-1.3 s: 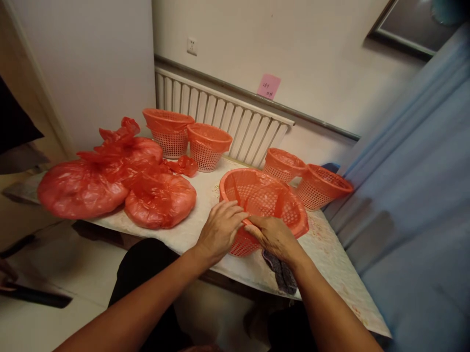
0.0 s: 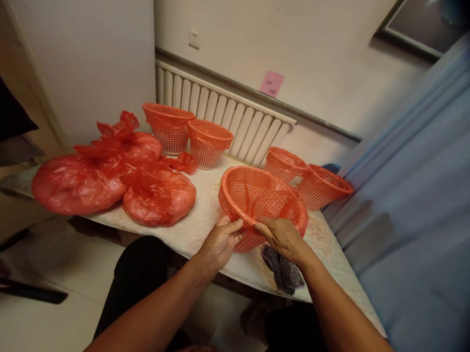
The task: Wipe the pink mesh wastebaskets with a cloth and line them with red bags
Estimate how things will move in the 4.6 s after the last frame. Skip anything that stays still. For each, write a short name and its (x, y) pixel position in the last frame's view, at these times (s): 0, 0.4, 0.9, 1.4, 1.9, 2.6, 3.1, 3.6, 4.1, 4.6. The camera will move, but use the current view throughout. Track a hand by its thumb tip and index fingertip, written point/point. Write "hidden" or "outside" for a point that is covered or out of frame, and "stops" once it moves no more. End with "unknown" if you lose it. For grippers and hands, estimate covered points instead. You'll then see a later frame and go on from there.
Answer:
pink mesh wastebasket: (261, 207) (261, 208) (262, 206) (262, 208) (261, 206) (257, 207) (262, 204) (254, 202) (253, 201) (251, 199)
red plastic liner bag: (262, 198) (263, 199) (264, 198) (264, 199) (262, 199) (259, 199) (264, 197) (257, 195) (256, 193) (253, 192)
left hand: (245, 220)/(245, 212) (245, 227)/(243, 222) (243, 226)/(241, 223) (243, 226)/(240, 226) (243, 227)/(240, 224) (226, 216)/(224, 205) (263, 225)/(271, 225) (233, 209)/(248, 199) (245, 214)/(251, 214) (252, 219)/(269, 211)
right hand: (254, 224)/(257, 234) (255, 224)/(258, 233) (293, 239)/(286, 243) (287, 233)/(284, 231) (286, 233)/(289, 232) (290, 237)/(290, 234) (290, 229)/(291, 227) (271, 237)/(272, 233) (287, 226)/(286, 228) (291, 226)/(285, 229)

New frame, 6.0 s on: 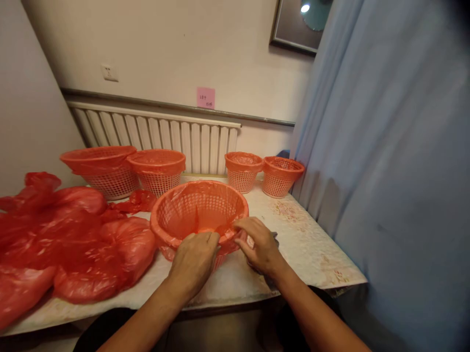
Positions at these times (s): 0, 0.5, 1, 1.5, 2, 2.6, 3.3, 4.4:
pink mesh wastebasket: (200, 222) (204, 226) (205, 225) (208, 225) (212, 225) (214, 222) (220, 219) (223, 219)
red plastic liner bag: (200, 214) (204, 216) (205, 216) (207, 215) (211, 215) (213, 213) (220, 210) (222, 210)
left hand: (216, 244)/(216, 246) (192, 248)/(196, 244) (211, 249)/(205, 253) (209, 244)/(204, 248) (202, 244)/(198, 251) (196, 240)/(191, 248) (224, 245)/(225, 240) (203, 237)/(206, 235)
right hand: (240, 238)/(235, 227) (226, 241)/(228, 246) (222, 245)/(226, 247) (233, 235)/(235, 235) (229, 241)/(237, 241) (237, 241)/(233, 233) (226, 245)/(231, 242) (248, 234)/(246, 225)

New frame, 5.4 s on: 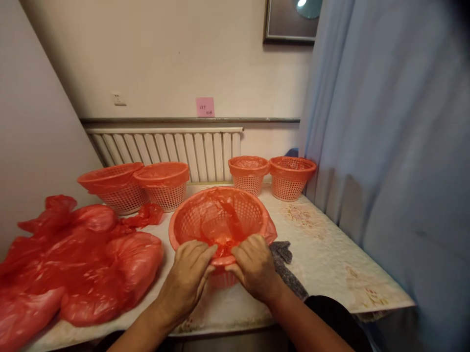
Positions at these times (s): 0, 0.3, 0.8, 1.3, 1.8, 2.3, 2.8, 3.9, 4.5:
left hand: (210, 266)/(216, 251) (206, 255)/(207, 255) (216, 262)/(220, 257) (205, 259)/(207, 255) (230, 254)/(233, 245) (232, 255)/(232, 250) (234, 254)/(232, 252) (233, 253)/(229, 255) (230, 255)/(225, 258)
right hand: (227, 267)/(234, 257) (245, 255)/(245, 241) (233, 268)/(235, 254) (264, 236)/(259, 221) (276, 219)/(269, 227) (267, 229)/(268, 227) (262, 234)/(263, 229) (261, 235)/(263, 236) (258, 244)/(251, 232)

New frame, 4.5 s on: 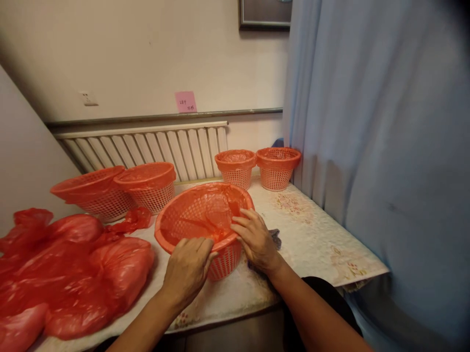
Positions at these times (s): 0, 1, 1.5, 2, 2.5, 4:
left hand: (214, 251)/(209, 254) (183, 264)/(189, 257) (182, 259)/(187, 259) (190, 261)/(192, 259) (195, 264)/(202, 256) (184, 259)/(189, 250)
right hand: (241, 236)/(233, 226) (222, 254)/(225, 241) (227, 251)/(229, 236) (218, 258)/(223, 244) (214, 261)/(220, 248) (237, 232)/(233, 226)

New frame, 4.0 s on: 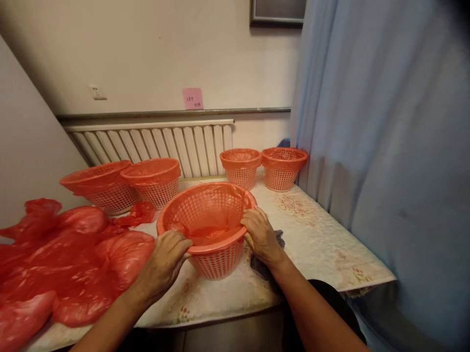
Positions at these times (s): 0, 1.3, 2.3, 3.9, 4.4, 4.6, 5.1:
pink mesh wastebasket: (209, 229) (209, 231) (206, 227) (311, 187) stops
red plastic liner bag: (209, 219) (209, 220) (205, 216) (314, 172) (315, 172) (316, 172) (315, 176)
left hand: (191, 254)/(195, 246) (195, 254)/(200, 253) (173, 267)/(171, 262) unknown
right hand: (243, 231)/(239, 225) (251, 230)/(243, 216) (246, 236)/(236, 234) (328, 189)/(327, 189) (332, 190)/(330, 189) (333, 190)/(331, 189) (330, 192)/(330, 186)

